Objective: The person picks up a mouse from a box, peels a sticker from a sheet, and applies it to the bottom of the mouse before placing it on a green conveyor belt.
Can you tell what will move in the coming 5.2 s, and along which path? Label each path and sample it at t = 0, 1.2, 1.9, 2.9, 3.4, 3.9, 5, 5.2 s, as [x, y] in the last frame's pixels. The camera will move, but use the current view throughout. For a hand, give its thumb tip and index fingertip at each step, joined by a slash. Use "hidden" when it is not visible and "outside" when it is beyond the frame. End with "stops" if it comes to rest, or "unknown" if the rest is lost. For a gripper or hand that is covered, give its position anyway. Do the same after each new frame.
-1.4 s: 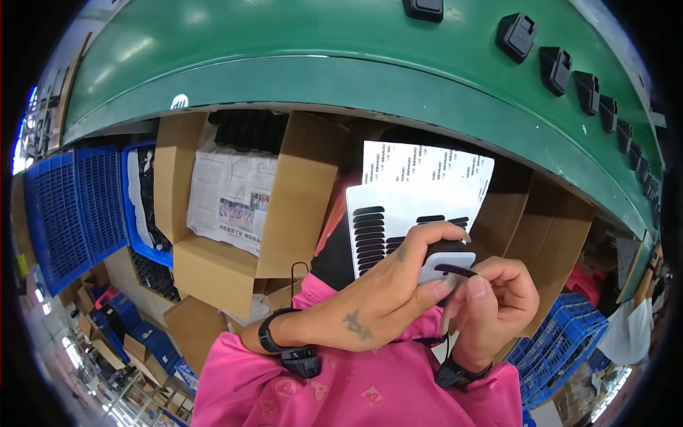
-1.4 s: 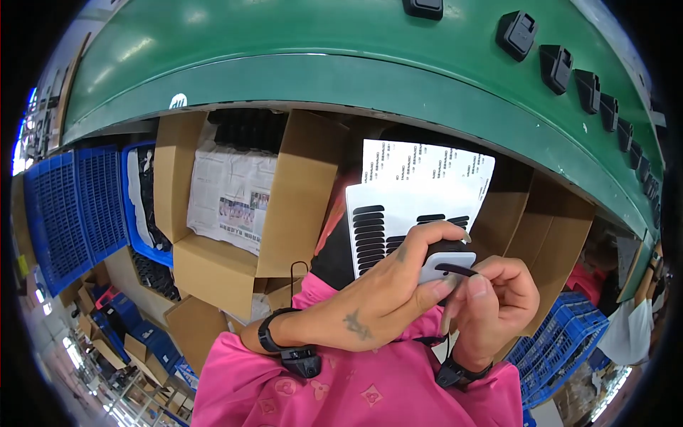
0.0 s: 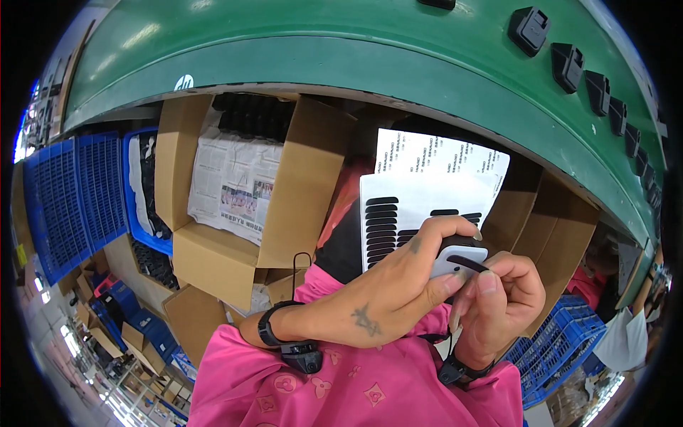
black mouse with grey base: [459, 259] [457, 258] [453, 252] [346, 243] [362, 241] [365, 255] [433, 275] [438, 279]
black sticker strip: [467, 263] [461, 259] [459, 262] [343, 222] [358, 217] [361, 233] hidden hidden
left hand: [457, 280]/[465, 228] [452, 279]/[463, 226] [442, 281]/[457, 222] [359, 262]/[351, 203] [362, 266]/[360, 191] [367, 261]/[374, 218] [442, 299]/[449, 245] [446, 298]/[453, 247]
right hand: [484, 276]/[489, 272] [484, 267]/[486, 263] [477, 257]/[483, 266] [414, 233]/[421, 202] [399, 219]/[403, 196] [403, 215]/[409, 212] [485, 291]/[488, 285] [482, 294]/[489, 289]

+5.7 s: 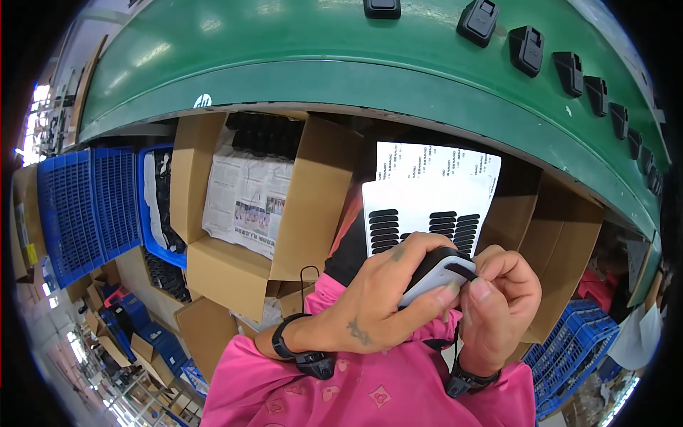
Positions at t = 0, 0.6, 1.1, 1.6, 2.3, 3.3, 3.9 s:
black mouse with grey base: [438, 274] [434, 274] [435, 272] [430, 271] [418, 268] [234, 144] [233, 138]
black sticker strip: [461, 270] [456, 268] [453, 265] [449, 262] [438, 254] hidden hidden
left hand: [444, 291]/[446, 251] [447, 290]/[442, 244] [445, 289]/[439, 243] [441, 287]/[434, 241] [425, 278]/[433, 244] [241, 145]/[230, 143] [238, 151]/[236, 145]
right hand: [478, 281]/[485, 278] [474, 282]/[480, 275] [469, 275]/[476, 269] [461, 272]/[476, 272] [475, 253]/[469, 249] [311, 108]/[258, 74] [309, 115]/[259, 74]

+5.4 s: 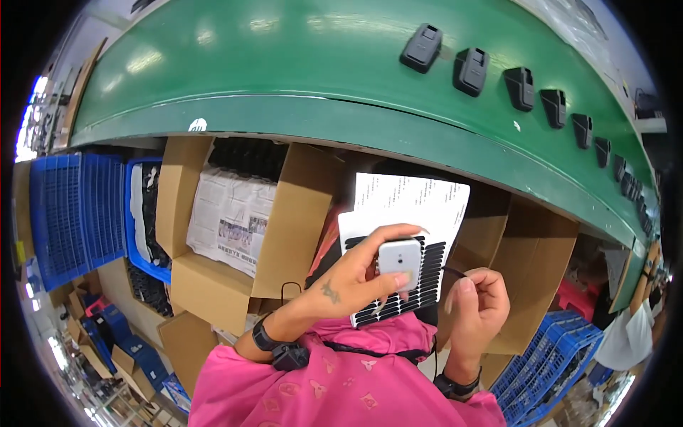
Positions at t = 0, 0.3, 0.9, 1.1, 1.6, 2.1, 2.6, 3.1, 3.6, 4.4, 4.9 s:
black mouse with grey base: [399, 264] [421, 282] [431, 293] [431, 292] [430, 294] [429, 294] [423, 290] [411, 281] [375, 329] [346, 264] [340, 268]
black sticker strip: [454, 271] [434, 289] [440, 291] [439, 291] [438, 291] [435, 292] [427, 287] [412, 269] [386, 278] [342, 291] hidden
left hand: [405, 277]/[415, 232] [425, 301]/[437, 256] [433, 311]/[449, 269] [434, 311]/[450, 267] [432, 312]/[449, 268] [428, 313]/[444, 269] [423, 306]/[439, 265] [418, 292]/[421, 249] [373, 346]/[401, 291] [302, 258]/[362, 224] [354, 274]/[354, 248]
right hand: [466, 282]/[472, 282] [449, 297]/[454, 295] [458, 297]/[461, 295] [458, 297]/[461, 295] [456, 295]/[460, 293] [450, 294]/[457, 292] [443, 287]/[453, 285] [436, 289]/[431, 287] [392, 338]/[399, 321] [376, 253]/[379, 229] [377, 248]/[382, 235]

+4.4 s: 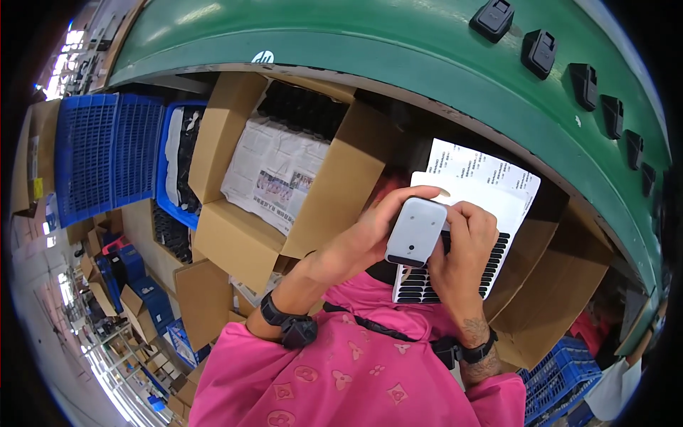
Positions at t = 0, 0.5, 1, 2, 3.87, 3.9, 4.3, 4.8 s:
black mouse with grey base: [416, 231] [396, 237] [387, 228] [479, 267] [473, 261] [472, 261] [459, 272] [417, 236]
black sticker strip: [404, 260] hidden hidden hidden hidden hidden [441, 301] hidden
black sticker strip: hidden hidden [472, 245] [493, 272] [480, 263] [479, 262] [473, 251] hidden
left hand: [376, 213]/[433, 192] [410, 246]/[413, 219] [397, 233]/[401, 207] [474, 286]/[483, 244] [465, 277]/[471, 237] [464, 275]/[471, 236] [463, 252]/[473, 247] [414, 204]/[427, 218]
right hand: [435, 229]/[445, 203] [436, 224]/[446, 210] [481, 256]/[488, 252] [512, 285]/[509, 277] [493, 271]/[503, 267] [492, 271]/[503, 267] [517, 257]/[505, 259] [449, 223]/[451, 224]

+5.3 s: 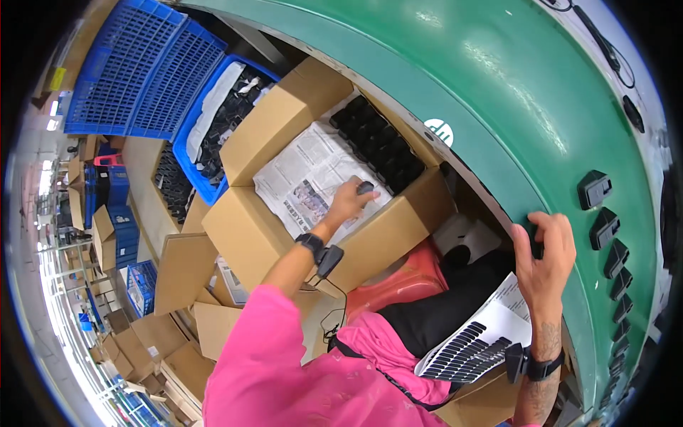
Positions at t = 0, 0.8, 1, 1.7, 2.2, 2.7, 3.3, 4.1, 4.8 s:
black mouse with grey base: [365, 189] [379, 196] hidden hidden hidden hidden hidden hidden hidden
black mouse with grey base: [594, 190] [594, 190] [594, 190] [588, 161] [488, 337] [485, 337] [500, 389] stops
black sticker strip: hidden hidden hidden hidden hidden [519, 363] [506, 395] [505, 393] [501, 391]
left hand: [381, 197]/[365, 189] [382, 205]/[377, 200] [401, 201]/[395, 201] [589, 184]/[601, 151] [491, 358]/[512, 315] [488, 354]/[505, 323] [499, 401]/[520, 371] [489, 402]/[515, 370] [489, 403]/[515, 370]
right hand: [524, 228]/[536, 223] [520, 223]/[533, 222] [511, 226]/[526, 225] [485, 342]/[512, 337] [480, 343]/[502, 336] [522, 372]/[519, 374] [516, 401]/[517, 400] [516, 400]/[515, 398] [507, 396]/[514, 396]

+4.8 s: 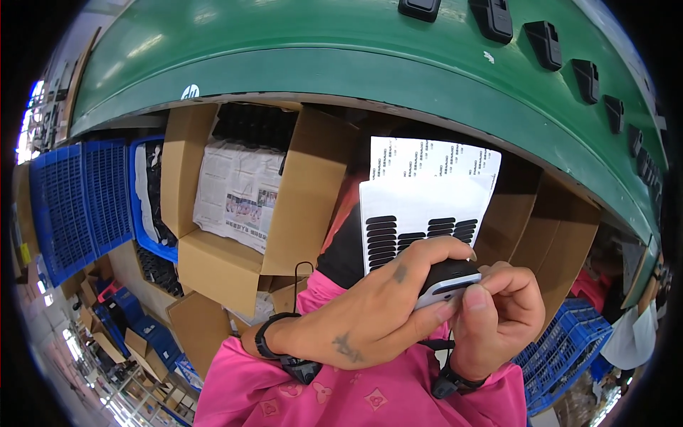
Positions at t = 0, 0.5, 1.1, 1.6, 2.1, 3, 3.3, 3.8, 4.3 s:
black mouse with grey base: [447, 283] [431, 271] [388, 308] [368, 242] [320, 216] [427, 278] stops
black sticker strip: [454, 286] [434, 256] [392, 265] [366, 270] [319, 239] hidden hidden hidden hidden
left hand: [445, 310]/[459, 247] [437, 285]/[442, 231] [404, 334]/[411, 286] [343, 225]/[378, 213] [325, 221]/[333, 202] [431, 303]/[435, 248] [434, 301]/[435, 244] stops
right hand: [468, 291]/[486, 285] [482, 272]/[491, 288] [408, 316]/[411, 296] [426, 248]/[426, 232] [413, 234]/[418, 234] [469, 288]/[471, 279] [469, 285]/[471, 277] [467, 284]/[469, 276] [466, 280]/[469, 274]

